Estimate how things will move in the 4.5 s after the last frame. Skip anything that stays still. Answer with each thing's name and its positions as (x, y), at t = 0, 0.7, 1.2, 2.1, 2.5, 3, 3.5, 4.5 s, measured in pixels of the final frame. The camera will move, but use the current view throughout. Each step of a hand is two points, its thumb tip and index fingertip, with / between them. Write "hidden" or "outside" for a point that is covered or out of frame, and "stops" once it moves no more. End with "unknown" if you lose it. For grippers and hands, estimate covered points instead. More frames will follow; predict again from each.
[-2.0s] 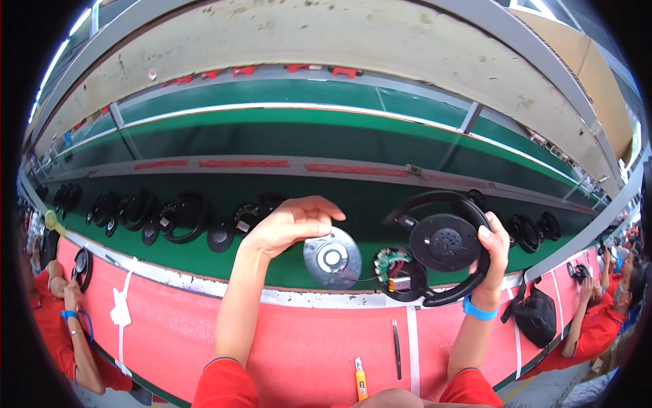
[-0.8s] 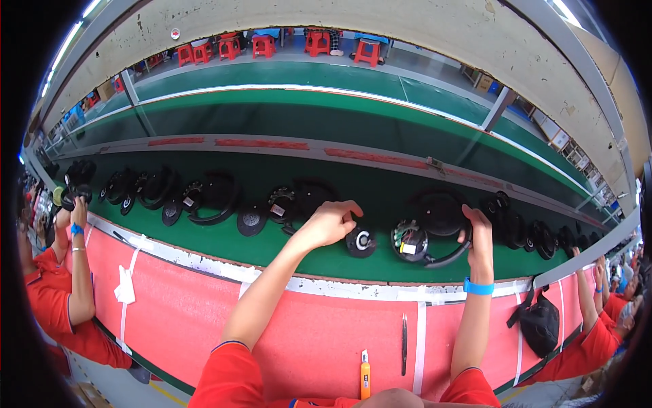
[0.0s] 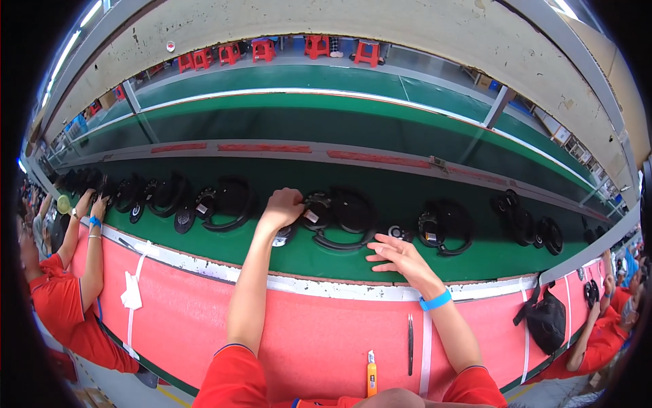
black headphones with open earcup: (338, 218) (448, 217) (455, 231) (478, 235) (480, 237) (479, 231) (450, 228) (439, 233)
left hand: (300, 206)/(299, 202) (374, 216)/(372, 192) (387, 240)/(391, 215) (386, 247)/(392, 217) (389, 253)/(393, 219) (354, 197)/(377, 215) (363, 275)/(372, 276) (354, 214)/(348, 211)
right hand: (379, 247)/(377, 238) (481, 222)/(457, 232) (488, 230)/(464, 230) (491, 230)/(465, 223) (496, 230)/(469, 221) (503, 228)/(480, 233) (506, 228)/(483, 231) (509, 231)/(489, 211)

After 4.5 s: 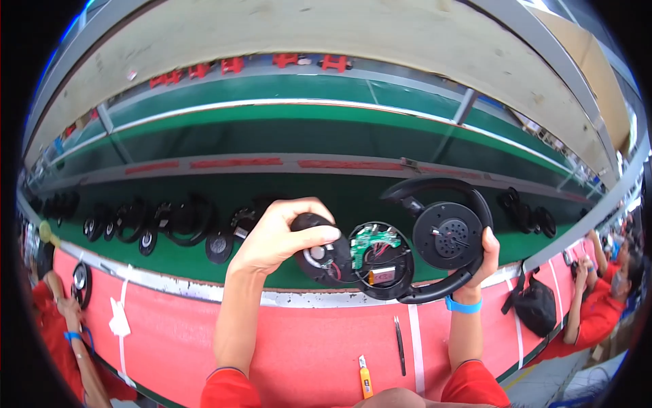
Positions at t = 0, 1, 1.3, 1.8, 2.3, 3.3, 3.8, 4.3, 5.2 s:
black headphones with open earcup: (420, 243) (372, 236) (377, 227) stops
black headphones with open earcup: (253, 217) (253, 217) (282, 226) (341, 243) (352, 242) (350, 250) (348, 252) (352, 253) (357, 231)
left hand: (336, 232)/(330, 230) (355, 241)/(349, 239) (319, 244)/(319, 240) (375, 275)/(365, 266) (308, 205)/(311, 203) (322, 222)/(330, 225) (314, 212)/(330, 226) (312, 288)/(331, 282) (285, 247)/(285, 245)
right hand: (489, 232)/(468, 214) (444, 203)/(442, 222) (451, 207)/(453, 216) (386, 227)/(381, 247) (417, 246)/(419, 222) (438, 232)/(419, 215) (442, 234)/(423, 218) (446, 236)/(428, 218) (467, 224)/(456, 223)

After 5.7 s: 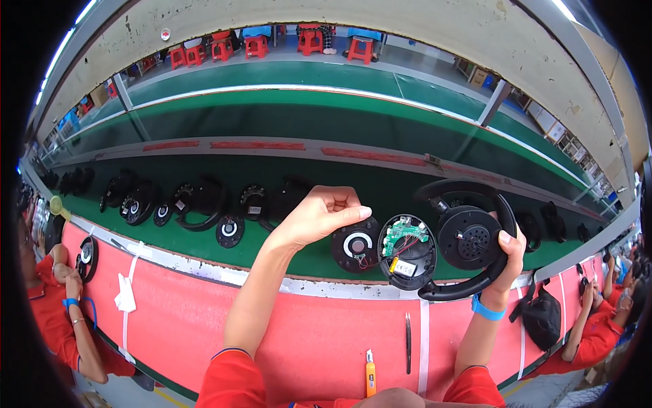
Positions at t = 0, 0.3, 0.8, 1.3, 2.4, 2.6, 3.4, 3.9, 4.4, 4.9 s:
black headphones with open earcup: (448, 242) (436, 243) (418, 216) (428, 208) stops
black headphones with open earcup: (275, 204) (275, 204) (275, 204) (299, 209) (420, 242) (397, 242) (378, 244) stops
left hand: (367, 213)/(356, 219) (365, 212)/(352, 220) (338, 208)/(333, 205) (263, 200)/(262, 197) (330, 243)/(339, 225) (332, 249)/(341, 235) (334, 251)/(342, 242) stops
right hand: (506, 235)/(490, 211) (497, 235)/(480, 215) (451, 207)/(444, 217) (436, 215)/(437, 225) (433, 224)/(428, 237) (424, 226)/(422, 239) (429, 229)/(425, 239) (431, 231)/(429, 245) (429, 230)/(426, 247) (431, 239)/(425, 242)

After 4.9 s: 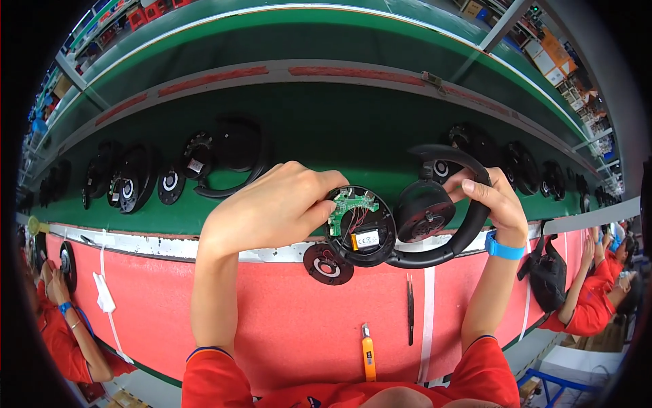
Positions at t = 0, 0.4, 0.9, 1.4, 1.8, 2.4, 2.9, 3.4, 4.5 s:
black headphones with open earcup: (407, 211) (422, 201) (431, 193) (429, 198) (424, 202) (422, 204) (418, 214) (418, 212) (404, 218)
left hand: (325, 206)/(338, 190) (337, 243)/(326, 204) (324, 245)/(328, 228) (292, 198)/(295, 187) (297, 217)/(302, 206) (301, 214)/(292, 208) (310, 223)/(300, 211) (310, 224)/(303, 210) (326, 241)/(334, 233)
right hand: (462, 184)/(450, 186) (483, 180)/(468, 182) (496, 173)/(478, 175) (493, 176)/(476, 178) (482, 180)/(469, 182) (479, 182)/(465, 184) (477, 187)/(465, 188) (471, 184)/(462, 186) (450, 188)/(449, 194)

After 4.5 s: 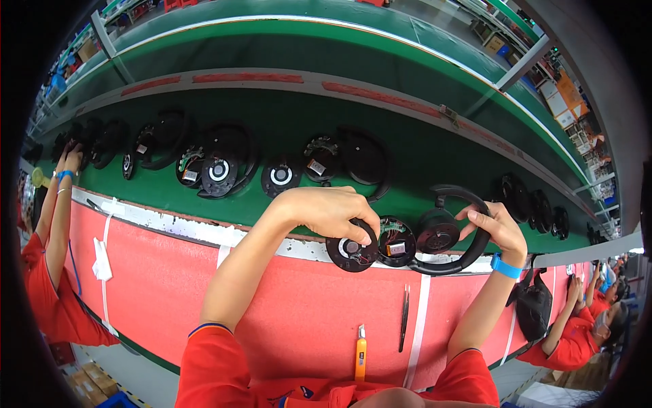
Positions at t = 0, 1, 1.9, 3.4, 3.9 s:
black headphones with open earcup: (430, 233) hidden (602, 352) (551, 316) (523, 315)
left hand: (368, 243)/(372, 238) (406, 259)/(377, 251) (380, 286)/(365, 281) (375, 313)/(373, 305) (370, 305)/(372, 287)
right hand: (467, 214)/(463, 218) (556, 270)/(549, 268) (550, 263)/(539, 263) (546, 282)/(536, 274) (532, 278)/(524, 270)

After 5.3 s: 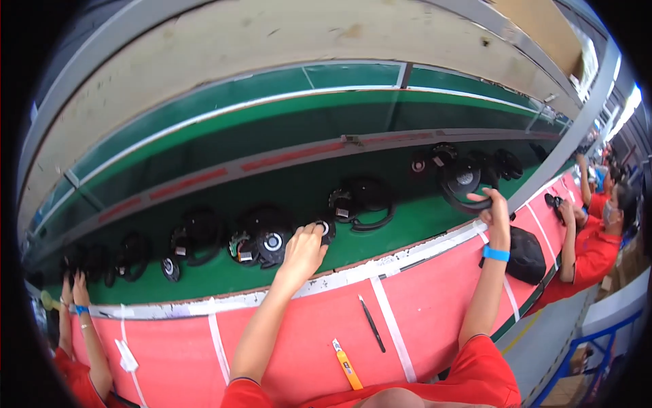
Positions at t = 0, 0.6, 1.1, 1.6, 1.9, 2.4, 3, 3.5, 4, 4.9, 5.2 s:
black headphones with open earcup: (458, 177) (433, 178) stops
black headphones with open earcup: (362, 204) (371, 202) (368, 219) (372, 214) (372, 213) (374, 215) (378, 215) (379, 217) (382, 216) (380, 225) (391, 216)
left hand: (323, 247)/(320, 232) (319, 233)/(306, 208) (328, 237)/(328, 217) (327, 232)/(324, 205) (320, 228)/(315, 193) (320, 227)/(319, 199) (312, 216)/(316, 200) (327, 260)/(330, 245) (329, 258)/(334, 244) (281, 221)/(279, 210) (299, 219)/(298, 207)
right hand: (488, 190)/(483, 191) (390, 209)/(403, 205) (403, 214)/(403, 199) (406, 227)/(402, 221) (407, 230)/(410, 232) (409, 234)/(411, 233) (414, 233)/(411, 234) (425, 235)/(419, 230) (428, 235)/(419, 229) (418, 239)/(418, 238) (423, 231)/(421, 232)

